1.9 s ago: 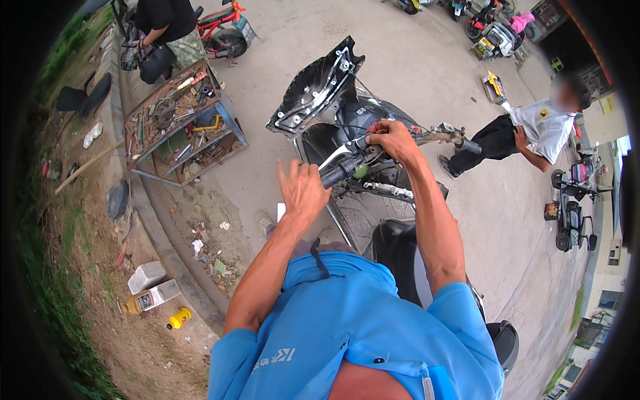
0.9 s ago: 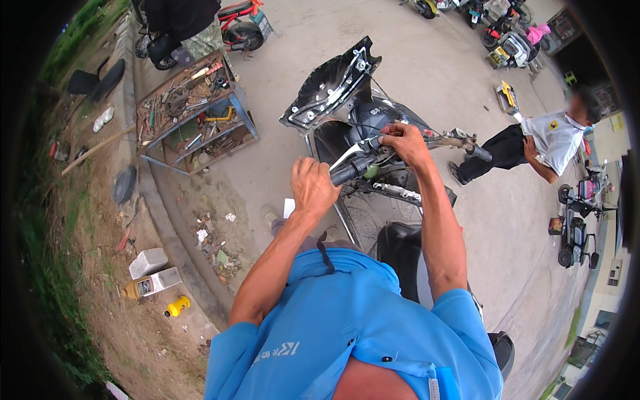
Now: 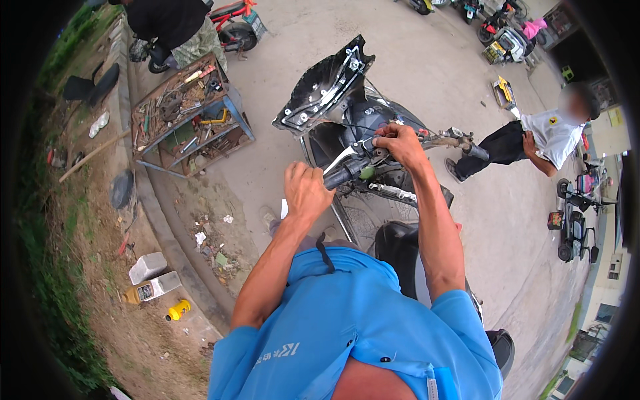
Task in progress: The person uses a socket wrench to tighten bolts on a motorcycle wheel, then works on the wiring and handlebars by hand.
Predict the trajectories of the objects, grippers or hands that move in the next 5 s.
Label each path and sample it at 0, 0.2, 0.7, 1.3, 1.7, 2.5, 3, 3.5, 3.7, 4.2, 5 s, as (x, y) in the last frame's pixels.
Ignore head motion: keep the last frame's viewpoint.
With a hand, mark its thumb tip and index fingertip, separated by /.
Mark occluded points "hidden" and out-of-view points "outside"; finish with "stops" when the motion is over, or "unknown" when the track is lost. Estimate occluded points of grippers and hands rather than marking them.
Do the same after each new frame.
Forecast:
silver brake lever: (339, 158) (335, 152) (340, 156) (344, 159) (345, 158) (349, 153) (350, 155) (350, 153) (345, 150) (346, 149) (352, 155)
left hand: (333, 188)/(320, 173) (329, 179)/(315, 164) (332, 188)/(319, 170) (338, 183)/(327, 171) (340, 185)/(328, 172) (343, 182)/(329, 165) (339, 182)/(332, 173) (346, 184)/(333, 168) (341, 173)/(325, 157) (342, 176)/(326, 156) (348, 188)/(334, 171)
right hand: (376, 143)/(379, 138) (375, 142)/(378, 138) (376, 143)/(379, 137) (384, 142)/(383, 136) (384, 139)/(382, 133) (388, 137)/(386, 131) stops

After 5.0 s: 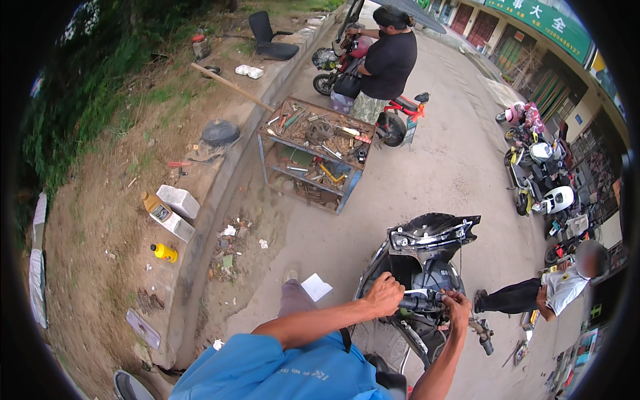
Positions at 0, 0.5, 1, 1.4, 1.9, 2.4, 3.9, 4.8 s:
left hand: (392, 311)/(394, 293) (393, 307)/(395, 288) (397, 304)/(401, 281) (397, 305)/(400, 284) (391, 309)/(394, 292) (392, 307)/(395, 288) (396, 304)/(404, 272) (386, 305)/(392, 285)

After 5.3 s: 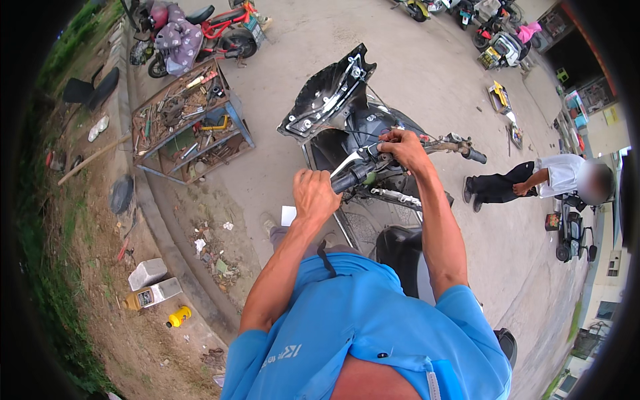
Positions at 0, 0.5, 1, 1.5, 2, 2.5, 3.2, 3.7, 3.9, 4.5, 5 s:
silver brake lever: (343, 165) (342, 156) (343, 163) (343, 166) (344, 164) (335, 161) (351, 176) (368, 179) (368, 182) (345, 174) (354, 194)
small dark reservoir cap: hidden hidden hidden (395, 193) (343, 207) (279, 216) (216, 225) (187, 203) (184, 188) (188, 176) (213, 124)
left hand: (339, 196)/(327, 177) (340, 190)/(318, 157) (339, 196)/(324, 171) (339, 195)/(327, 180) (340, 193)/(324, 176) (328, 202)/(320, 166) (226, 233)/(216, 222) (195, 208)/(188, 201) (191, 195)/(185, 187) (194, 180)/(191, 173) (215, 131)/(214, 123)
right hand: (379, 148)/(382, 143) (380, 145)/(383, 143) (382, 136)/(384, 143) (400, 181)/(397, 177) (353, 191)/(342, 190) (338, 173)/(323, 170) (358, 176)/(348, 179) (375, 175)/(365, 186) (375, 179)/(364, 186) (363, 186)/(337, 177) (359, 206)/(354, 217)

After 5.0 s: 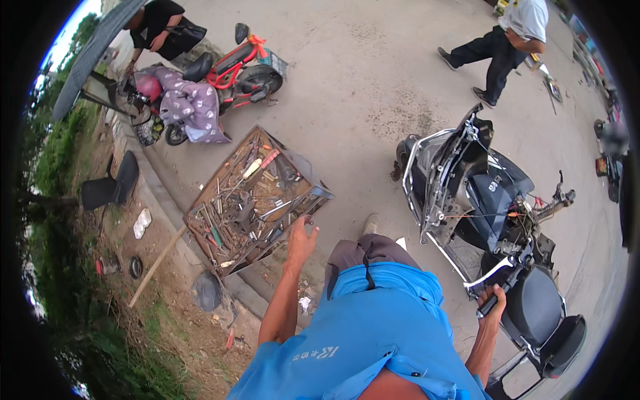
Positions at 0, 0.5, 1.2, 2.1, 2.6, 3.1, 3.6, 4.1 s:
silver brake lever: (489, 274) (489, 275) (481, 280) (492, 282) (483, 278) (481, 286) (495, 287) (487, 302)
small dark reservoir cap: (308, 220) (303, 207) (297, 174) (305, 174) (309, 174) (308, 178) (306, 164) (328, 164)
left hand: (317, 229)/(308, 217) (311, 212)/(306, 202) (303, 180)/(302, 169) (311, 180)/(309, 169) (314, 181)/(313, 169) (312, 184)/(311, 172) (310, 171)/(311, 161) (329, 174)/(327, 162)
right hand: (495, 285)/(491, 293) (505, 287)/(479, 278) (494, 288)/(482, 285) (491, 288)/(482, 294) (503, 286)/(477, 276) (491, 290)/(481, 289) (499, 297)/(484, 300) (501, 301)/(492, 310)

